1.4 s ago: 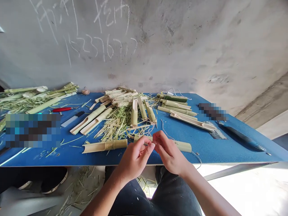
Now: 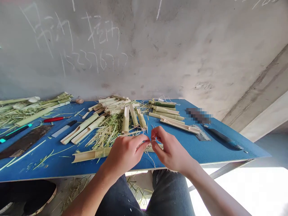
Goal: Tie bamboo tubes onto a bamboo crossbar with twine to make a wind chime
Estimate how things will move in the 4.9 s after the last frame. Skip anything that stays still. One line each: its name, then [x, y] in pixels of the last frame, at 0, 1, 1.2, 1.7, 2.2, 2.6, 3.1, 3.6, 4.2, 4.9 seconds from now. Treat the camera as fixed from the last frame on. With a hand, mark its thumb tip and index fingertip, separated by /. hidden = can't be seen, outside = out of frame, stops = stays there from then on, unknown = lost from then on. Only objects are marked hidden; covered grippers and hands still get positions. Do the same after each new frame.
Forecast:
length of twine: [151, 142] [146, 139] [146, 139] [148, 144] [147, 145] [147, 145] [141, 146] [144, 142] [139, 155] [128, 149]
left hand: [146, 141]/[148, 144] [141, 137]/[144, 141] [146, 139]/[148, 148] [145, 146]/[146, 153] [145, 145]/[146, 154] [143, 147]/[145, 153] [137, 151]/[147, 151] [141, 147]/[146, 147] [134, 157]/[136, 164] [120, 152]/[126, 154]
right hand: [154, 141]/[154, 141] [147, 140]/[147, 143] [147, 141]/[147, 145] [149, 141]/[151, 145] [152, 139]/[153, 141] [150, 140]/[150, 141] [138, 153]/[137, 147] [147, 139]/[146, 142] [137, 154]/[143, 162] [127, 147]/[132, 155]

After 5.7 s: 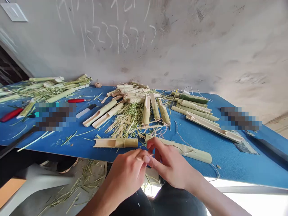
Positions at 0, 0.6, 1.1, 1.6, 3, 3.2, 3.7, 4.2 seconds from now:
short notched bamboo tube: [116, 143] [116, 143] [116, 143] [116, 143] [116, 143] [116, 142] [107, 148] [108, 159]
length of twine: [148, 157] [149, 145] [137, 147] [135, 152] [169, 154] [170, 155] [176, 166] [165, 161]
left hand: [143, 156]/[148, 161] [144, 149]/[149, 154] [133, 154]/[137, 161] [130, 155]/[132, 160] [124, 144]/[125, 138] [130, 142]/[131, 137] [104, 120]/[116, 127] [108, 131]/[117, 135]
right hand: [144, 155]/[147, 153] [146, 138]/[154, 149] [134, 146]/[143, 157] [132, 151]/[139, 161] [163, 139]/[167, 150] [167, 144]/[170, 155] [164, 145]/[164, 151] [157, 144]/[156, 149]

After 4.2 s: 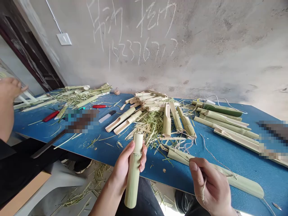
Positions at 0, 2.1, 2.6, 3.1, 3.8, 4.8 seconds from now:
short notched bamboo tube: [134, 170] [137, 168] [127, 170] [140, 167] [148, 163] [133, 200]
length of twine: [204, 186] [215, 190] [217, 193] [219, 196] [217, 183] hidden
left hand: [136, 141]/[143, 146] [146, 174]/[141, 161] [121, 168]/[135, 157] [143, 182]/[146, 159] [161, 172]/[153, 157] outside/[140, 179]
right hand: [191, 162]/[189, 168] [198, 173]/[196, 178] unknown

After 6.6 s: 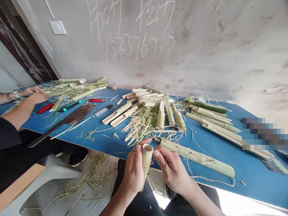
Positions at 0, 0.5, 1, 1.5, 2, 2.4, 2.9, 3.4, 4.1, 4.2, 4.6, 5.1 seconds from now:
short notched bamboo tube: [145, 165] [147, 162] [154, 168] [155, 171] [160, 169] [163, 169] [163, 170] [165, 169] [170, 182] [171, 194] [174, 199] [162, 214]
length of twine: [166, 166] [170, 159] [204, 179] [151, 147] [149, 141] [148, 141] [162, 131] [161, 147] [179, 146] [176, 152] [172, 158] [166, 162]
left hand: [139, 145]/[152, 141] [143, 136]/[148, 143] [146, 138]/[155, 137] [141, 136]/[142, 153] [126, 130]/[128, 147] [118, 127]/[120, 142] [143, 123]/[138, 131] [154, 137]/[141, 155] [175, 149]/[178, 147] [176, 152]/[178, 155] [174, 165]/[177, 170] [175, 169]/[176, 173]
right hand: [154, 152]/[156, 164] [156, 143]/[156, 153] [151, 152]/[153, 148] [154, 150]/[156, 150] [163, 148]/[167, 153] [169, 150]/[172, 155] [168, 151]/[173, 156] [169, 154]/[175, 158] [173, 164]/[173, 155] [178, 163]/[177, 153] [179, 156]/[174, 159] [173, 170]/[169, 160]

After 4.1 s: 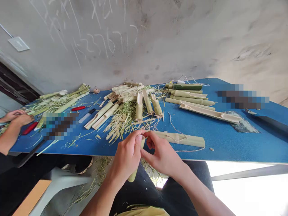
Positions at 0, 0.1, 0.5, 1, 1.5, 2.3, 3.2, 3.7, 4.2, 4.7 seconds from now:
short notched bamboo tube: [136, 165] [135, 174] [138, 178] [128, 192] [134, 188] [151, 167] [142, 177] [141, 169] [144, 170] [147, 170]
length of twine: [145, 132] [142, 137] [139, 143] [133, 149] [140, 137] [146, 133] [143, 139] [148, 140] [145, 158] [144, 168]
left hand: [139, 135]/[146, 132] [140, 138]/[146, 139] [139, 150]/[144, 153] [141, 153]/[146, 156] [143, 147]/[147, 146] [147, 147]/[148, 151] [139, 137]/[141, 139] [141, 141]/[147, 139] [146, 164]/[149, 166] [141, 184]/[143, 194]
right hand: [140, 149]/[142, 141] [142, 147]/[144, 138] [144, 141]/[142, 144] [135, 154]/[136, 146] [139, 143]/[139, 143] [145, 135]/[146, 132] [142, 138]/[143, 141] [142, 137]/[145, 144] [139, 138]/[149, 151] [136, 145]/[155, 152]

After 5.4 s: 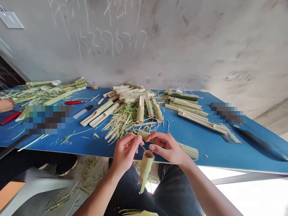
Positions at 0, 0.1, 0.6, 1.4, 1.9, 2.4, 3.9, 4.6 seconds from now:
short notched bamboo tube: [145, 170] [146, 170] [150, 173] [155, 159] [166, 121] [164, 121] [166, 115] [161, 121]
length of twine: [144, 147] [146, 144] [152, 133] [185, 139] [173, 119] [168, 118] [170, 115] [169, 120]
left hand: [142, 136]/[143, 147] [148, 133]/[148, 143] [157, 146]/[158, 143] [176, 130]/[184, 130] [166, 111]/[174, 110] [167, 110]/[168, 111] [162, 108]/[166, 108] [166, 115]/[174, 117]
right hand: [147, 146]/[146, 145] [145, 152]/[144, 147] [150, 136]/[149, 140] [173, 127]/[170, 135] [176, 113]/[172, 125] [170, 113]/[171, 126] [173, 109]/[171, 110] [169, 100]/[170, 103]

